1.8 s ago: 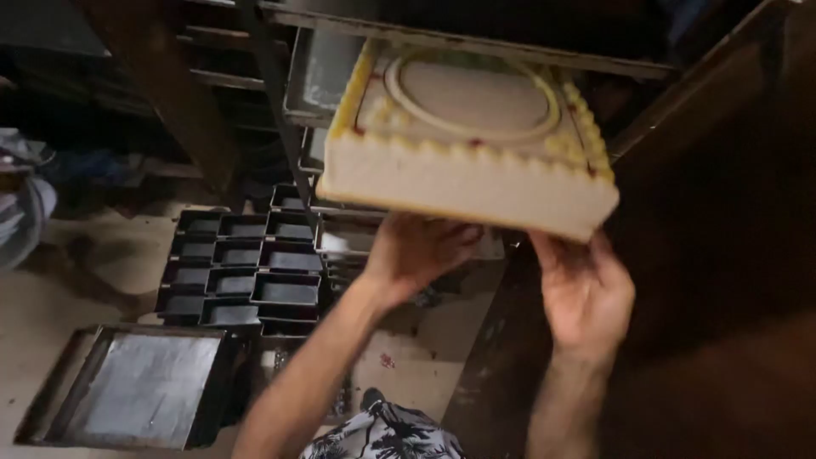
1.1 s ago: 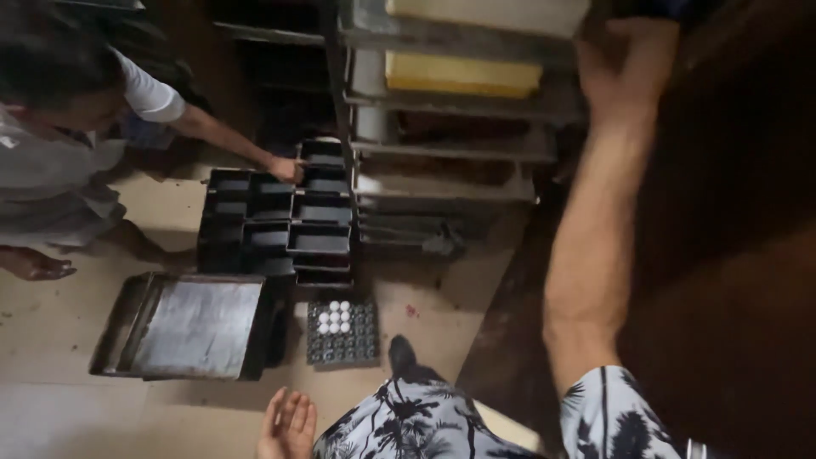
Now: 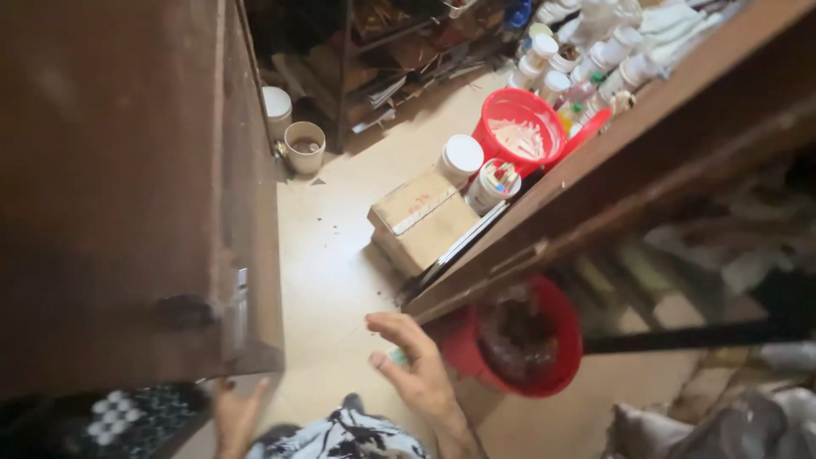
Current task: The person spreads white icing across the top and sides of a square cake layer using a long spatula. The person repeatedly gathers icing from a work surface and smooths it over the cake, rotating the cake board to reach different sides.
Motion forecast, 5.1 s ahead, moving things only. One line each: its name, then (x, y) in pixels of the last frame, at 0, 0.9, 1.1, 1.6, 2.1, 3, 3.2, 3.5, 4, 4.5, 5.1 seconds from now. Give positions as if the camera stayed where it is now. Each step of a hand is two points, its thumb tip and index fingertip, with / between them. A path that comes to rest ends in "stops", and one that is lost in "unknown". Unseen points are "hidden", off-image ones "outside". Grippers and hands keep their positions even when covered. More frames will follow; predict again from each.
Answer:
left hand: (267, 380)/(231, 365) (291, 102)/(293, 107) (322, 15)/(325, 26) outside outside outside outside outside outside outside outside
right hand: (372, 361)/(368, 323) (420, 129)/(421, 129) (446, 105)/(443, 113) (477, 3)/(475, 7) outside outside outside outside outside outside outside

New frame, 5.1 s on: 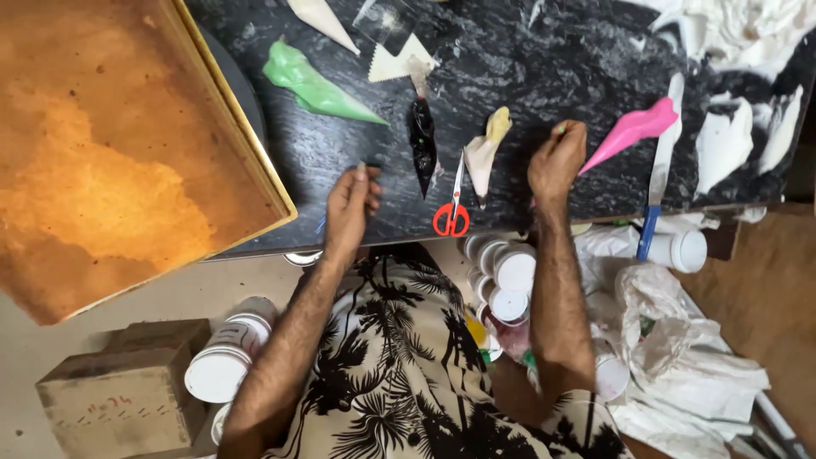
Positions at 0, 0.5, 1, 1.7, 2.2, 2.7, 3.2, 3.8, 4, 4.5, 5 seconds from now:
square cake layer on gold board: (108, 159) (108, 159) (108, 159) (108, 159) (108, 159) (108, 159) (108, 159) (118, 157) (158, 163) (254, 147) (218, 135)
round black cake turntable: (240, 102) (240, 102) (240, 102) (240, 102) (240, 102) (240, 102) (240, 102) (246, 92) (280, 96) (361, 106) (352, 85)
long blue-handled spatula: (662, 166) (662, 166) (662, 166) (662, 166) (662, 166) (662, 166) (662, 166) (662, 166) (662, 166) (646, 163) (469, 174)
green piping bag: (314, 87) (307, 79) (295, 73) outside (243, 10) (243, 10) (243, 10) (243, 10) (243, 10) hidden hidden
yellow and white piping bag: (486, 153) (485, 150) (491, 149) outside outside stops
black piping bag: (422, 138) (422, 138) (422, 138) (417, 127) (414, 119) (309, 93) hidden hidden hidden hidden hidden
pink piping bag: (632, 130) (632, 130) (632, 130) (632, 130) (629, 133) (512, 70) hidden hidden hidden outside outside
small red scissors: (453, 210) (453, 210) (453, 210) (453, 210) (453, 210) (453, 210) (453, 210) (382, 176) (363, 173) (371, 172) (371, 172)
cream-colored piping bag: (321, 20) (321, 20) (321, 20) outside outside stops
left hand: (362, 172)/(378, 176) (326, 71)/(262, 75) (304, 68)/(273, 85) (296, 62)/(261, 65) (432, 121)/(394, 93) (292, 66)/(272, 69) (281, 85)/(254, 71) (198, 283)/(138, 246) (214, 281)/(156, 238) (292, 277)/(249, 225) (318, 249)/(277, 241)
right hand: (559, 136)/(555, 131) (491, 134)/(497, 113) (466, 131)/(506, 86) outside (627, 145)/(654, 143) (502, 81)/(530, 58) (410, 58)/(413, 40) (377, 175)/(378, 159) (422, 199)/(431, 180) (611, 218)/(633, 192) (504, 249)/(512, 218)

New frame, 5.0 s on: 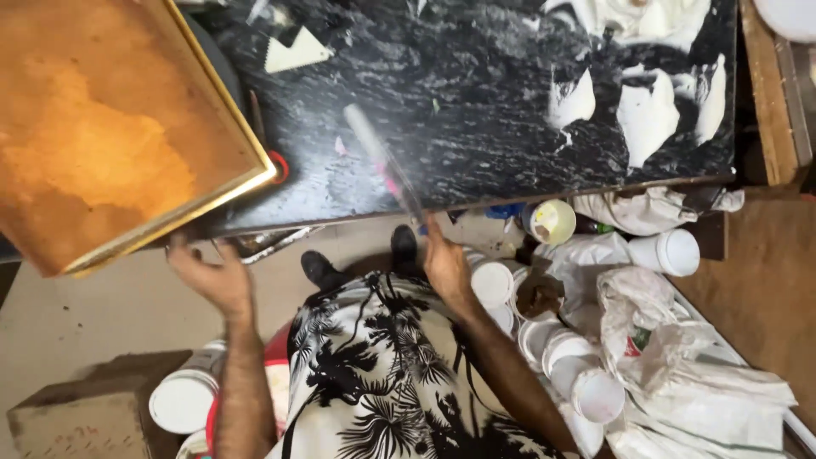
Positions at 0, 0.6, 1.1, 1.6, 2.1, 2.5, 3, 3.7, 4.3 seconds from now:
square cake layer on gold board: (108, 128) (133, 139) (192, 174) (179, 130) (115, 105) (136, 119) (122, 150) (81, 114) (81, 121)
round black cake turntable: (223, 70) hidden hidden hidden (222, 142) (230, 134) hidden hidden hidden
long blue-handled spatula: (386, 166) (393, 186) (705, 165) (583, 133) (470, 138) (496, 166) (464, 172) (202, 140) (245, 57)
left hand: (221, 239)/(177, 231) (299, 203)/(244, 176) (169, 223)/(174, 196) (147, 247)/(134, 192) (120, 265)/(65, 199) (54, 248)/(72, 191) (28, 252)/(86, 196) (10, 242)/(81, 188) outside/(74, 200)
right hand: (438, 243)/(440, 210) (434, 241)/(434, 229) (681, 204)/(698, 190) (582, 190)/(598, 173) (466, 207)/(477, 184) (510, 214)/(503, 213) (477, 222)/(483, 198) (270, 170)/(226, 147) (322, 126)/(293, 100)

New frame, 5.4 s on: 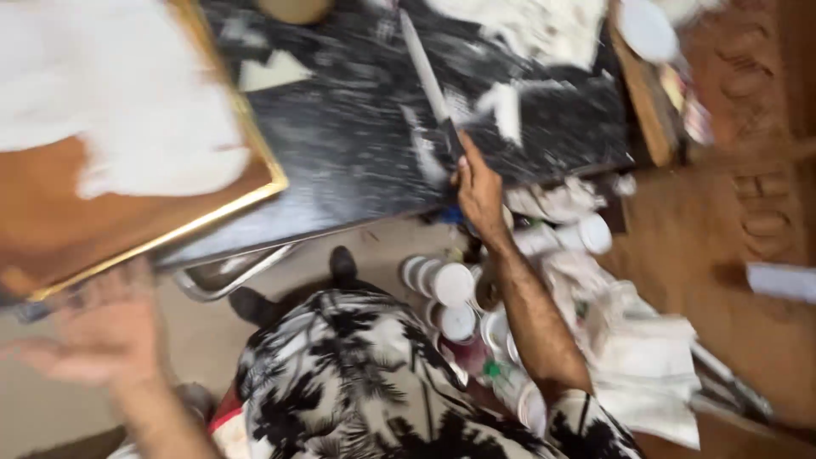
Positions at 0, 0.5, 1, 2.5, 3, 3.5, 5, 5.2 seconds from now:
square cake layer on gold board: (108, 128) (141, 149) (166, 156) hidden hidden (146, 144) (114, 132) (99, 131)
long blue-handled spatula: (433, 92) (489, 164) (614, 169) (599, 166) (562, 162) (457, 161) (268, 101) (252, 83)
left hand: (7, 347)/(48, 267) (48, 290)/(69, 252) (78, 276)/(100, 235) unknown
right hand: (466, 166)/(466, 140) (496, 223)/(500, 208) (594, 196)/(588, 200) (587, 188)/(580, 184) (566, 204)/(576, 188) (469, 207)/(479, 187) (346, 157)/(298, 131) (333, 147)/(305, 116)

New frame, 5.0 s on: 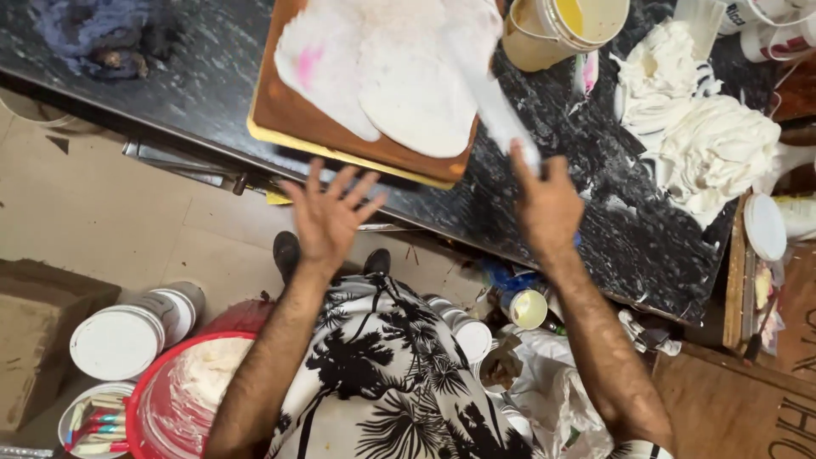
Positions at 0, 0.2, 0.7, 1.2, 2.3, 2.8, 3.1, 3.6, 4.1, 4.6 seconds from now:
long blue-handled spatula: (497, 112) (501, 94) (435, 138) (431, 115) (511, 102) (455, 114) (398, 150) (487, 120) (498, 84) (507, 100)
left hand: (272, 183)/(308, 158) (213, 151)/(274, 122) (294, 171)/(319, 140) (235, 139)/(287, 106) (210, 157)/(275, 118) (247, 147)/(287, 114) (287, 165)/(306, 132) (214, 157)/(273, 119) (252, 143)/(286, 109) (283, 180)/(338, 156)
right hand: (522, 185)/(507, 146) (522, 173)/(522, 138) (491, 205)/(469, 167) (466, 197)/(458, 160) (521, 183)/(527, 153) (495, 183)/(478, 146) (457, 218)/(444, 188) (475, 200)/(486, 169) (509, 160)/(508, 128) (516, 182)/(514, 149)

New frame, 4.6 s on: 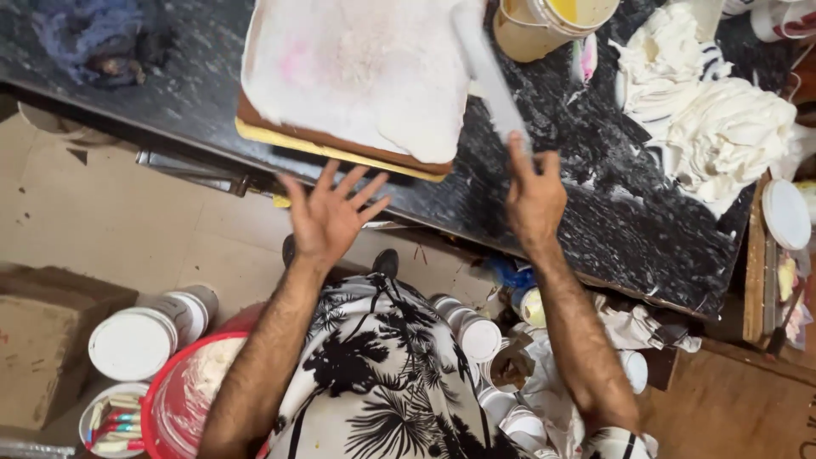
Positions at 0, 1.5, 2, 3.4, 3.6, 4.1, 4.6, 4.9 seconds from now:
square cake layer on gold board: (357, 70) (358, 82) (362, 79) (357, 59) (361, 63) (383, 101) (377, 66) (364, 74)
long blue-handled spatula: (495, 89) (478, 90) (386, 144) (345, 46) (393, 120) (494, 132) (596, 236) (547, 172)
left hand: (272, 177)/(330, 154) (200, 161)/(279, 125) (267, 169)/(318, 142) (266, 171)/(332, 147) (248, 166)/(317, 136) (201, 156)/(273, 112) (312, 170)/(367, 157) (320, 168)/(371, 155)
right hand: (509, 172)/(504, 138) (498, 171)/(498, 137) (448, 205)/(427, 175) (437, 66)/(381, 60) (497, 109)/(428, 122) (606, 106)/(522, 119) (570, 288)/(581, 262) (531, 241)/(544, 213)

